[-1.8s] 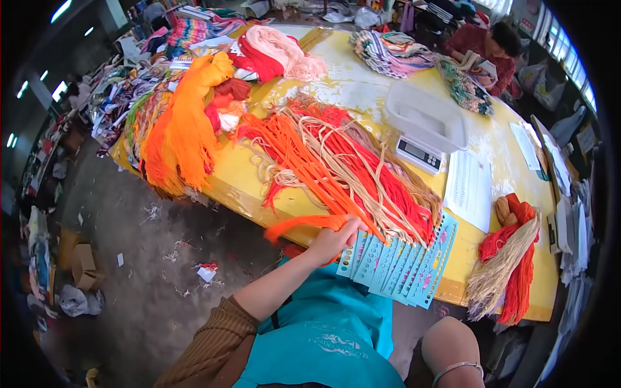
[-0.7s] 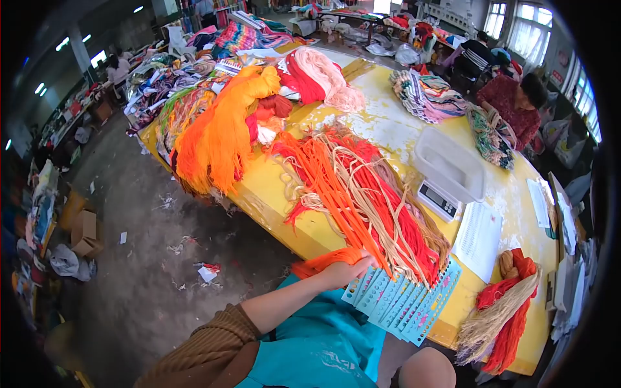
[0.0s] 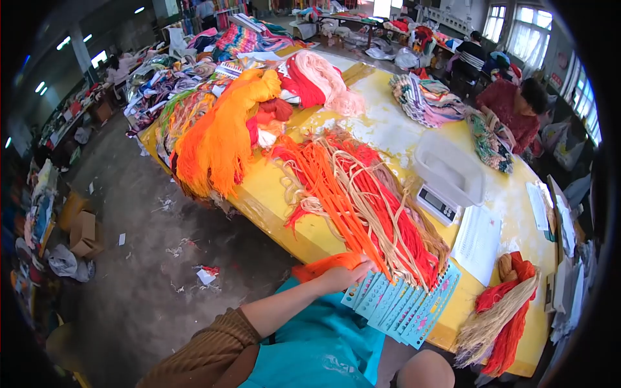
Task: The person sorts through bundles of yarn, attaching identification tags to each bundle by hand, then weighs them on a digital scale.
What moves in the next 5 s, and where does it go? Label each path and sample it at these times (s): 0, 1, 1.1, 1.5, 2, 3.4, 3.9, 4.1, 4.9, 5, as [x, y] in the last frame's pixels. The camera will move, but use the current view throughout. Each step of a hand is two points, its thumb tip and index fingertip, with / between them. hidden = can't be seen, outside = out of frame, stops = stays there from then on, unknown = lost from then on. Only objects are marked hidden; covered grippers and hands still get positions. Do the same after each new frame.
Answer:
orange yarn bundle: [332, 262] [341, 253] [345, 250] [358, 265] [366, 263] [355, 257] [341, 249] [352, 272] [350, 267] [350, 267]
left hand: [371, 265]/[375, 273] [363, 247]/[376, 244] [368, 251]/[378, 250] [389, 279]/[387, 276] [393, 279]/[387, 278] [376, 268]/[373, 265] [357, 220]/[366, 226] [368, 249]/[387, 256] [373, 278]/[379, 265] [373, 279]/[379, 265]

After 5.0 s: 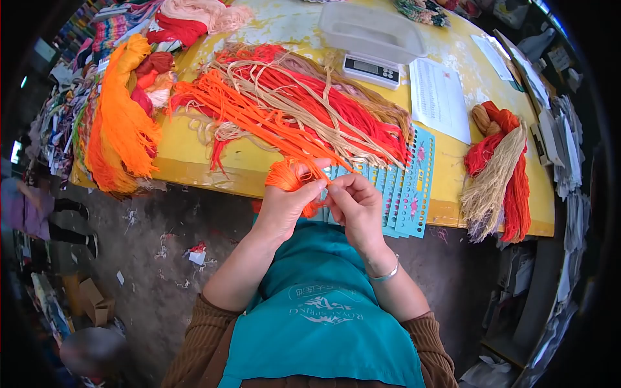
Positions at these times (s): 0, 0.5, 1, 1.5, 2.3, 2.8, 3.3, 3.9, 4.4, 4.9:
orange yarn bundle: [286, 178] [290, 177] [290, 176] [291, 177] [294, 176] [297, 177] [269, 180] [176, 224] [235, 187] [327, 171]
thin orange yarn strand bunch: hidden hidden hidden hidden hidden hidden [330, 191] [482, 183] [453, 181] [450, 183]
left hand: [320, 181]/[322, 161] [325, 181]/[327, 161] [325, 181]/[328, 161] [326, 182]/[328, 161] [317, 172]/[326, 163] [319, 172]/[335, 167] [264, 170]/[271, 174] [89, 207]/[90, 212] [322, 171]/[337, 160] [370, 165]/[371, 176]
right hand: [335, 185]/[334, 188] [340, 180]/[339, 182] [341, 182]/[343, 182] [343, 181]/[344, 183] [345, 178]/[344, 180] [344, 177]/[342, 179] [359, 182]/[355, 185] [568, 165]/[567, 163] [401, 183]/[401, 161] [386, 177]/[384, 172]

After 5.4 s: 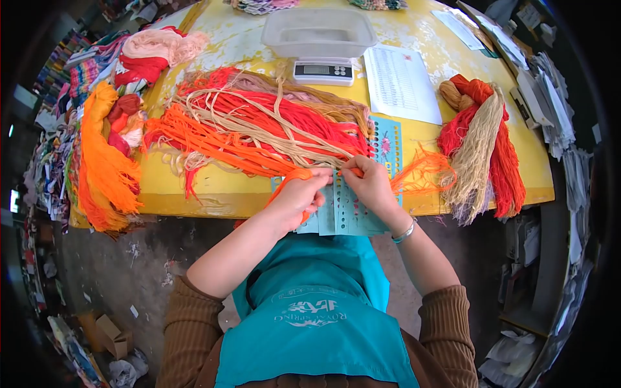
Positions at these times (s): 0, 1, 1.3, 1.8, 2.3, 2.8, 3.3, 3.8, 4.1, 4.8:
orange yarn bundle: [291, 178] [279, 172] [300, 175] [291, 185] [178, 174] [271, 193] [262, 198] stops
thin orange yarn strand bunch: [412, 170] [414, 171] [412, 172] [405, 178] [248, 153] hidden hidden hidden hidden hidden
left hand: [324, 174]/[330, 174] [315, 171]/[316, 176] [333, 178]/[336, 186] [322, 167]/[316, 173] [169, 106]/[176, 109] [260, 153]/[304, 152] [273, 177]/[297, 170] [294, 191]/[296, 167] stops
right hand: [347, 172]/[347, 169] [338, 178]/[342, 173] [334, 176]/[341, 169] [335, 169]/[339, 165] [338, 177]/[340, 167] [298, 188]/[297, 181] [312, 189]/[313, 189] [310, 190]/[311, 192] [312, 190]/[313, 191] [315, 187]/[315, 190]

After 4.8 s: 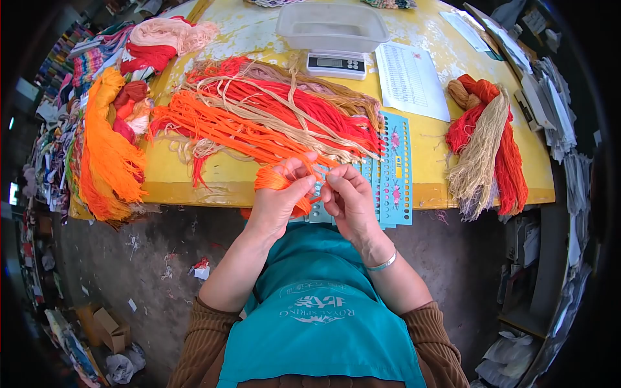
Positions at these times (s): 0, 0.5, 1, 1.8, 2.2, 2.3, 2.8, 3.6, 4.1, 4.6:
orange yarn bundle: [277, 181] [268, 178] [204, 216] [275, 193] [308, 174] [307, 174] [314, 174] [315, 169] [309, 163] [327, 163]
thin orange yarn strand bunch: hidden [314, 189] [405, 174] [448, 178] stops
left hand: [312, 179]/[314, 155] [301, 176]/[310, 169] [101, 214]/[101, 212] [354, 177]/[358, 173] [351, 165]/[353, 168] [349, 166]/[352, 169] [357, 172]/[358, 166] [355, 172]/[356, 175] [349, 167]/[349, 172] [364, 174]/[365, 177]
right hand: [332, 174]/[333, 178] [322, 187]/[322, 188] [516, 127]/[513, 132] [373, 180]/[367, 156] [372, 167]/[371, 168] [370, 166]/[370, 166] [369, 169]/[370, 166] [368, 169]/[369, 166] [362, 172]/[368, 165] [361, 162]/[366, 162]

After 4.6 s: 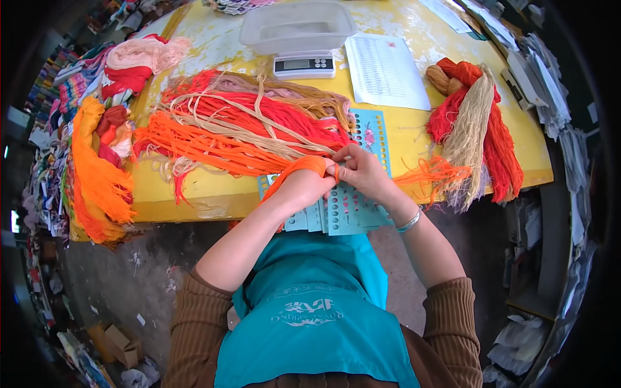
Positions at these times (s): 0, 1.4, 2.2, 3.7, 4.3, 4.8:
orange yarn bundle: [296, 170] [243, 186] [242, 195] [250, 200] [208, 205] [152, 257]
thin orange yarn strand bunch: [423, 174] [213, 133] hidden hidden hidden hidden
thin orange yarn strand bunch: hidden hidden hidden hidden [303, 188] [469, 172]
left hand: [335, 178]/[337, 180] [234, 149]/[271, 145] [267, 192]/[271, 174] [255, 183]/[282, 173] [147, 185]/[148, 199] [77, 238]/[80, 243]
right hand: [330, 166]/[338, 164] [299, 178]/[298, 170] unknown

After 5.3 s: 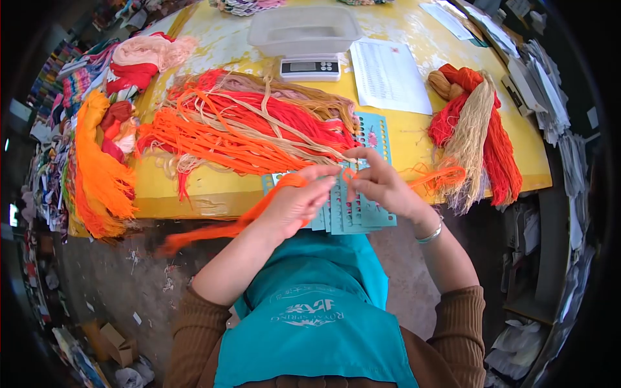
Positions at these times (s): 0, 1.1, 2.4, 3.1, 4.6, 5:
orange yarn bundle: [254, 211] [289, 186] [296, 170] [307, 167] [255, 177] [269, 175]
thin orange yarn strand bunch: [425, 178] [427, 179] [428, 179] [421, 180] [243, 132] hidden
left hand: [326, 178]/[334, 174] [334, 171]/[335, 171] [340, 176]/[340, 176] [346, 172]/[343, 178] [306, 169]/[312, 173] [311, 172]/[314, 169]
right hand: [358, 182]/[349, 155] [356, 173]/[356, 172] [346, 177]/[353, 169] [345, 168]/[351, 163] [332, 176]/[333, 174] [331, 171]/[329, 165]

